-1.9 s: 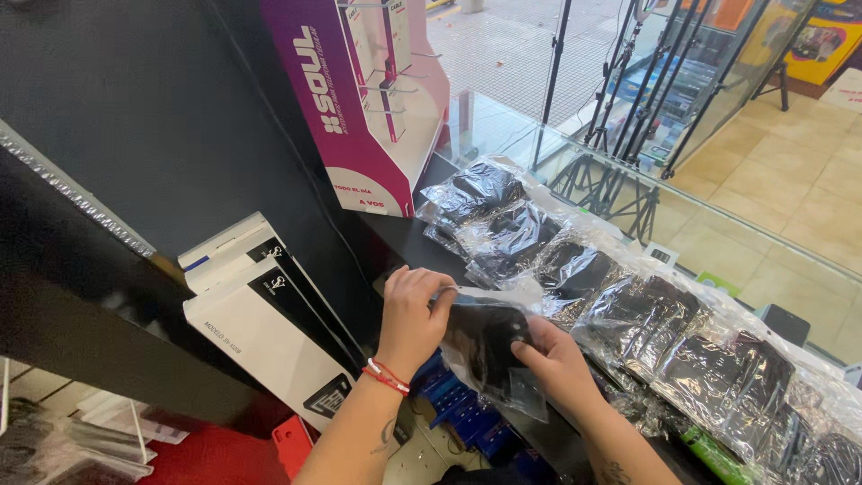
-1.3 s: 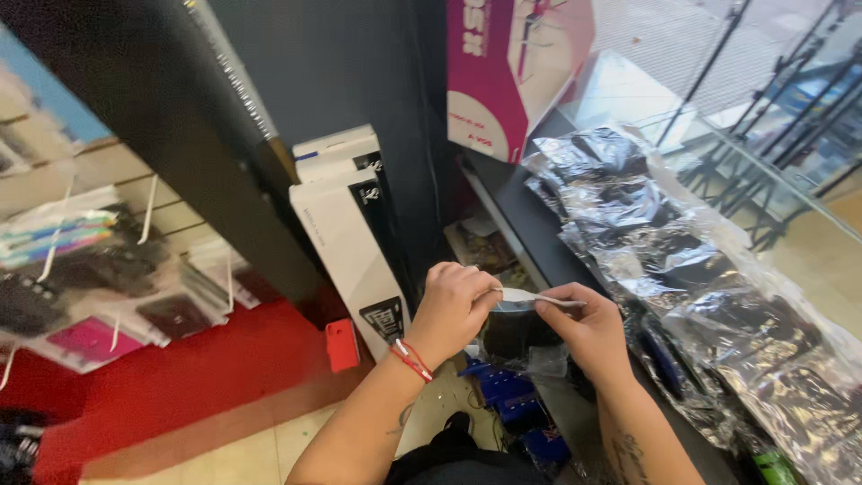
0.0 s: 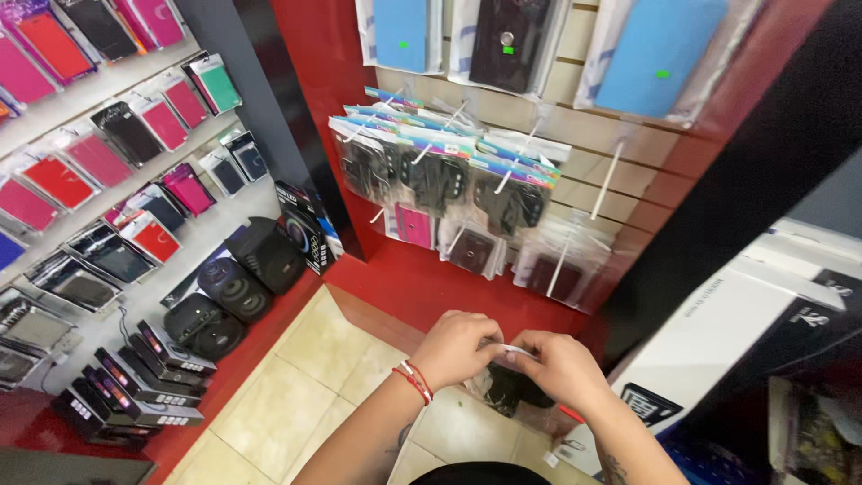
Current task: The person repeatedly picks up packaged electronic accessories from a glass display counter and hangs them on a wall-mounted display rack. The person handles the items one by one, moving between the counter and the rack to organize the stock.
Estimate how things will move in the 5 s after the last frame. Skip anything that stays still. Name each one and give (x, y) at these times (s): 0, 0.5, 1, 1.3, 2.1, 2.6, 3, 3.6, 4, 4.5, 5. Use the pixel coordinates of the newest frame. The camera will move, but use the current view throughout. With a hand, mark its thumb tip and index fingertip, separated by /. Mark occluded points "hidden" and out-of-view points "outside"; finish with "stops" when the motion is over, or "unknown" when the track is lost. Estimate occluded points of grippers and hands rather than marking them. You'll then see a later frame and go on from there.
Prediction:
black armband in clear plastic bag: (512, 387) (497, 290) (499, 236) (496, 239) (512, 209) stops
left hand: (503, 351)/(495, 346) (488, 253)/(489, 251) (491, 204)/(490, 203) (492, 202)/(494, 201) (491, 182)/(497, 176) (535, 242)/(553, 222) (663, 373)/(704, 361) outside outside outside outside
right hand: (508, 359)/(513, 364) (499, 251)/(501, 254) (502, 199)/(499, 200) (506, 198)/(503, 199) (536, 192)/(539, 177) (583, 290)/(598, 278) (735, 484)/(763, 479) outside outside outside outside

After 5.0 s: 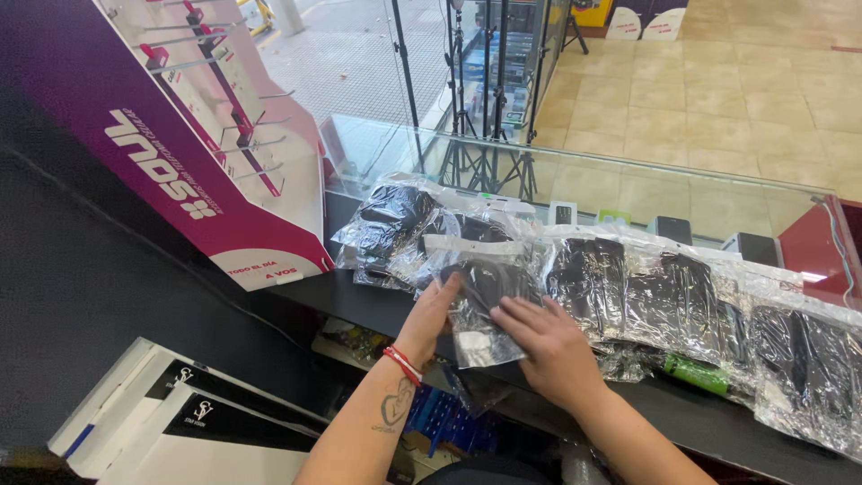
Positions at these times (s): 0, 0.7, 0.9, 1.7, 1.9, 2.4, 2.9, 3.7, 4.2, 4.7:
black armband in clear plastic bag: (482, 296) (477, 344) (474, 361) (425, 484) outside outside outside outside outside outside
left hand: (456, 278)/(465, 279) (442, 325)/(426, 299) (435, 335)/(411, 289) (403, 466)/(401, 471) outside outside outside outside outside outside
right hand: (521, 345)/(490, 312) (502, 291)/(503, 283) (479, 321)/(479, 317) (410, 463)/(417, 455) outside outside outside outside outside outside

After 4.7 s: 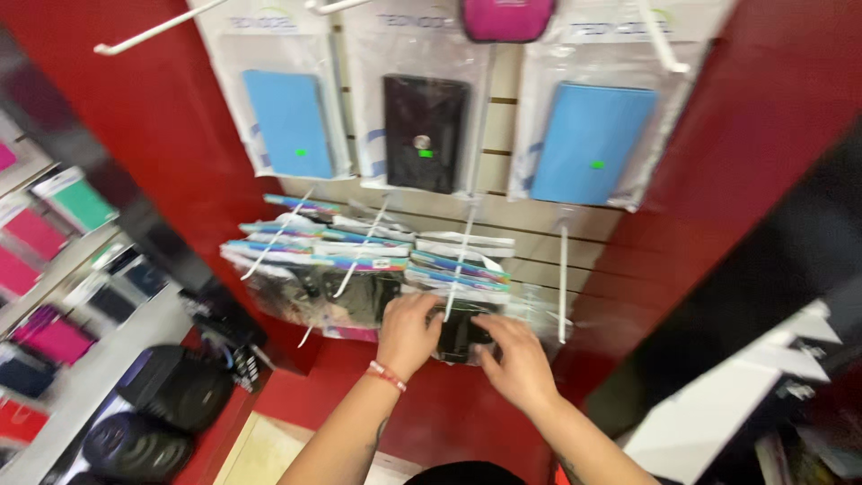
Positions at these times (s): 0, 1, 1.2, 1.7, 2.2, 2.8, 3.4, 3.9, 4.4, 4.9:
left hand: (440, 317)/(443, 304) outside outside unknown
right hand: (480, 349)/(473, 320) outside outside unknown

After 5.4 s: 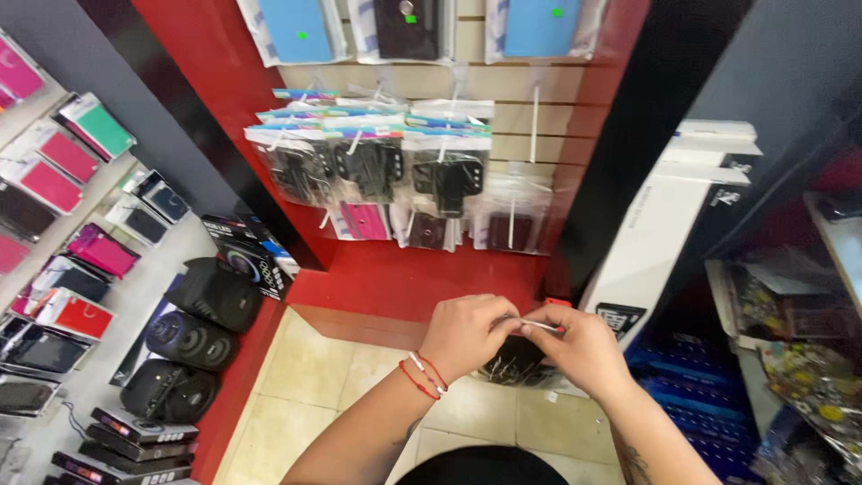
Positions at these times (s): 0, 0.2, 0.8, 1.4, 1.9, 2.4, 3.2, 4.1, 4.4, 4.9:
black armband in clear bag with white header: (519, 357) (493, 331) (521, 207) (524, 194) (533, 151) (531, 141) stops
left hand: (517, 323)/(514, 319) (486, 298)/(487, 294) (513, 184)/(513, 185) (516, 172)/(521, 171) (519, 144)/(523, 146) (519, 143)/(531, 116) (597, 216)/(615, 209) outside outside outside
right hand: (524, 332)/(517, 326) (496, 311)/(495, 305) (546, 191)/(539, 192) (555, 183)/(550, 181) (546, 149)/(545, 137) (553, 157)/(549, 128) (650, 286)/(665, 262) outside outside outside

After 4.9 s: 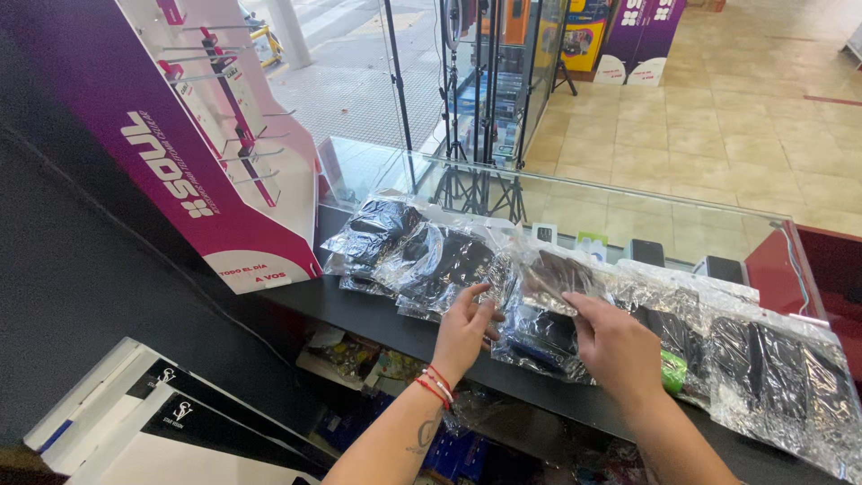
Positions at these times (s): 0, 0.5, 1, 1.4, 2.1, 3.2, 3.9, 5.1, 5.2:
black armband in clear bag with white header: (555, 283) (525, 308) (526, 349) (496, 380) outside outside outside outside outside
left hand: (490, 302)/(490, 289) (490, 313)/(463, 268) (486, 349)/(469, 290) (470, 392)/(460, 356) (413, 478)/(397, 456) outside outside outside outside
right hand: (577, 318)/(565, 296) (525, 387)/(508, 353) (549, 298)/(566, 244) (530, 327)/(526, 318) (433, 454)/(425, 450) outside outside outside outside

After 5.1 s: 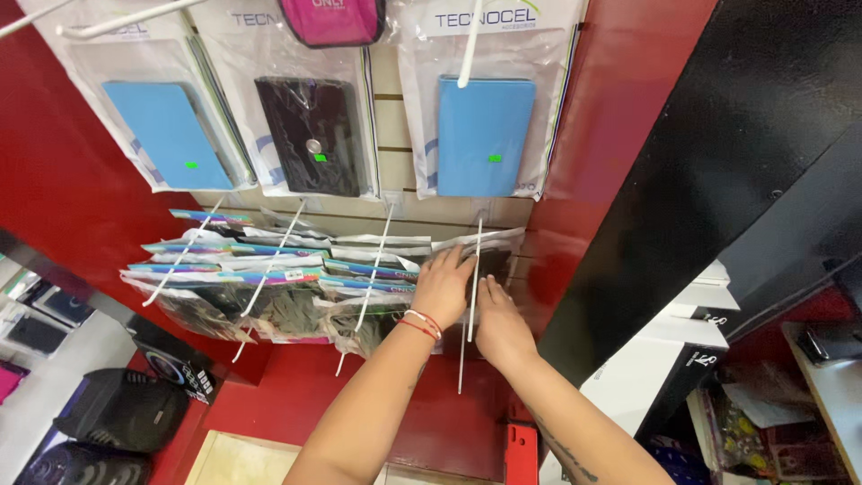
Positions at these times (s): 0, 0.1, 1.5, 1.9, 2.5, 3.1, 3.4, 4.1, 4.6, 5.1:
black armband in clear bag with white header: (481, 269) (481, 274) (489, 303) stops
left hand: (459, 287)/(475, 258) (459, 288)/(475, 262) outside outside outside outside outside outside outside outside
right hand: (490, 328)/(485, 282) (491, 326)/(485, 277) outside outside outside outside outside unknown

